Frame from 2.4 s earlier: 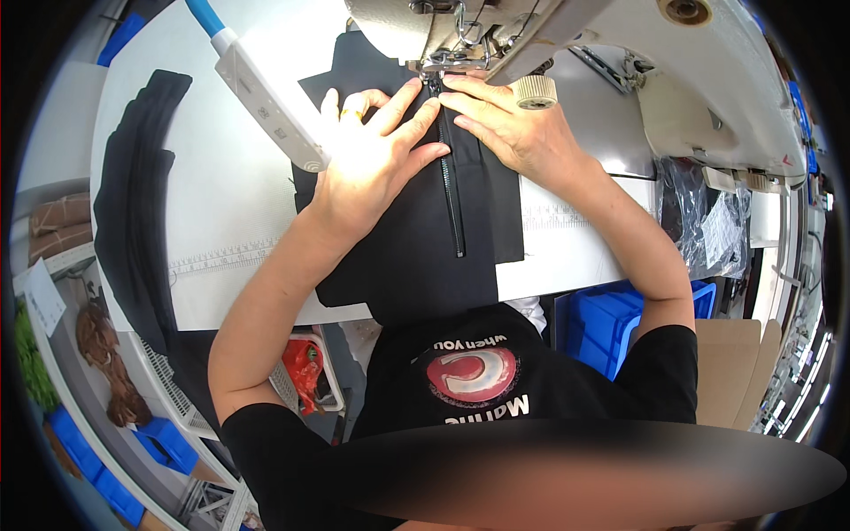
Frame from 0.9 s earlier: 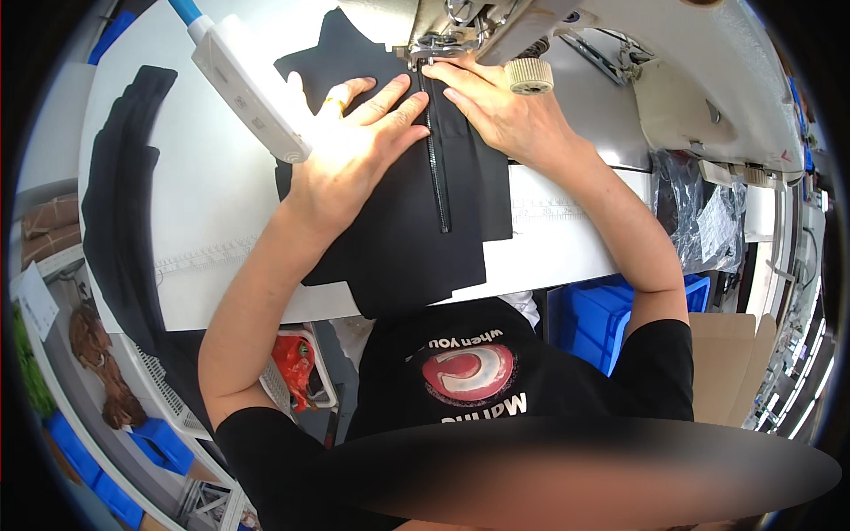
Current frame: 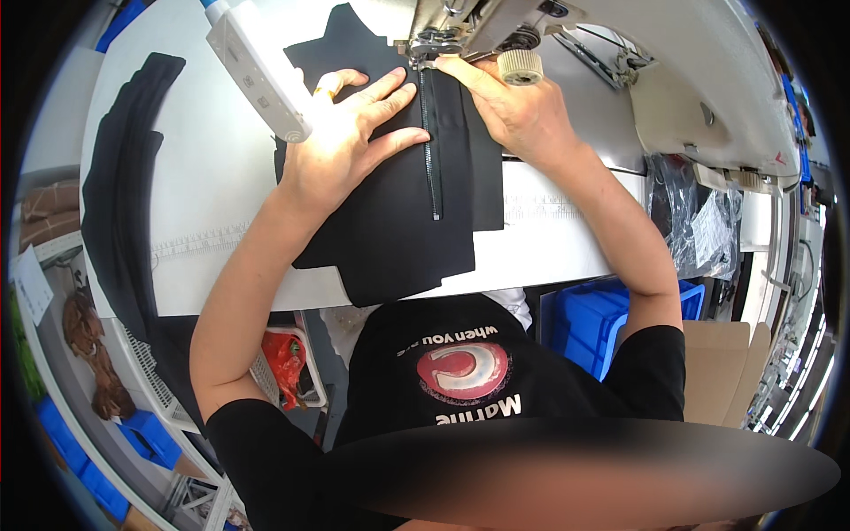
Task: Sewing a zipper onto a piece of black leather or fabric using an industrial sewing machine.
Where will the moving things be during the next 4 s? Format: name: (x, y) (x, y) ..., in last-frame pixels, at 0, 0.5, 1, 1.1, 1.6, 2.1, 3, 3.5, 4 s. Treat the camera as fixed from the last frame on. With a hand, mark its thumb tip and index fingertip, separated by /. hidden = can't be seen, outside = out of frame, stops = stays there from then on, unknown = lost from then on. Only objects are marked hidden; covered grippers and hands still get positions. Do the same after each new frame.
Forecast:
black fabric panel with zipper: (401, 162) (394, 151) (441, 150) (441, 147) (448, 146) (389, 147) (389, 149) (390, 146) (400, 159)
left hand: (412, 137)/(407, 85) (412, 258)/(414, 205) (406, 151)/(422, 124) (405, 152)/(420, 127) (405, 148)/(420, 123) (397, 251)/(421, 214) (401, 247)/(418, 226) (432, 287)/(419, 230) (400, 158)/(399, 135)
right hand: (479, 99)/(453, 76) (481, 248)/(477, 233) (469, 220)/(454, 200) (474, 208)/(465, 191) (455, 229)/(444, 218) (441, 277)/(434, 250) (432, 286)/(437, 270) (473, 250)/(456, 219) (460, 245)/(433, 216)

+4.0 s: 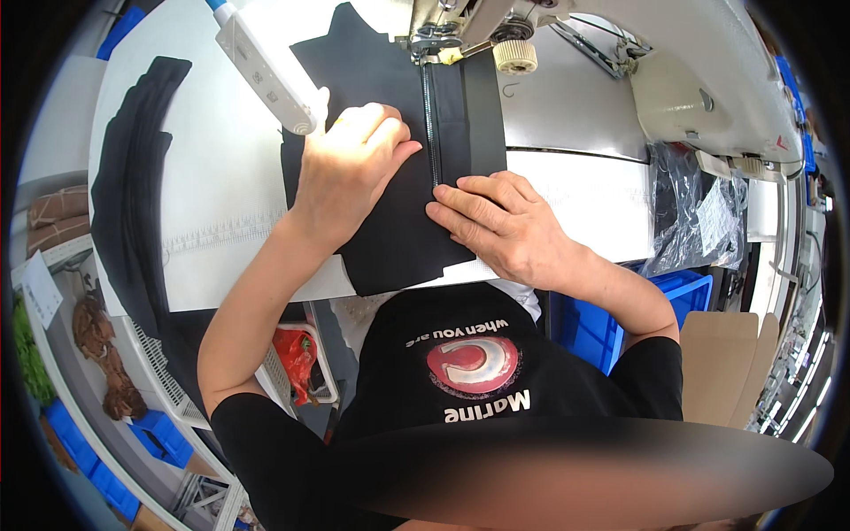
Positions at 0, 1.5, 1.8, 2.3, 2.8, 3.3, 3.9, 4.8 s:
black fabric panel with zipper: (405, 153) (405, 139) (404, 124) (403, 103) (390, 72) (366, 54) (353, 46) (344, 36)
left hand: (405, 152)/(404, 129) (409, 155)/(411, 117) (407, 138)/(410, 99) (402, 125)/(404, 84) (403, 125)/(407, 90) (415, 131)/(419, 88) (417, 130)/(423, 90) (421, 123)/(416, 80)
right hand: (467, 236)/(439, 207) (466, 219)/(443, 189) (465, 203)/(442, 171) (459, 172)/(435, 140) (457, 145)/(431, 112) (448, 119)/(437, 93) (461, 111)/(450, 84) unknown

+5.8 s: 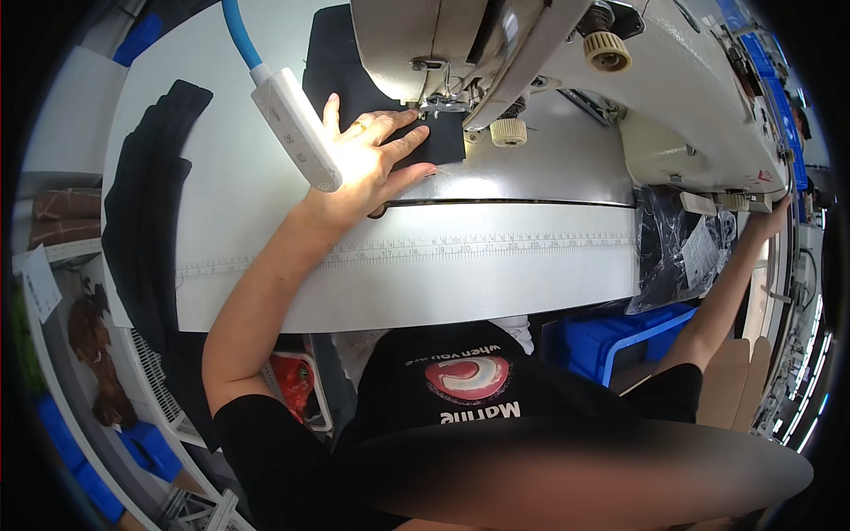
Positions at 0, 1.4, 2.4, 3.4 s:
black fabric panel with zipper: (345, 80) (489, 145) (495, 146) (478, 173)
left hand: (425, 174)/(421, 130) (380, 158)/(399, 126) (388, 142)/(406, 126) (407, 172)/(398, 171)
right hand: (789, 185)/(776, 168) (790, 148)/(788, 144) (754, 179)/(757, 166) (440, 265)/(420, 218)

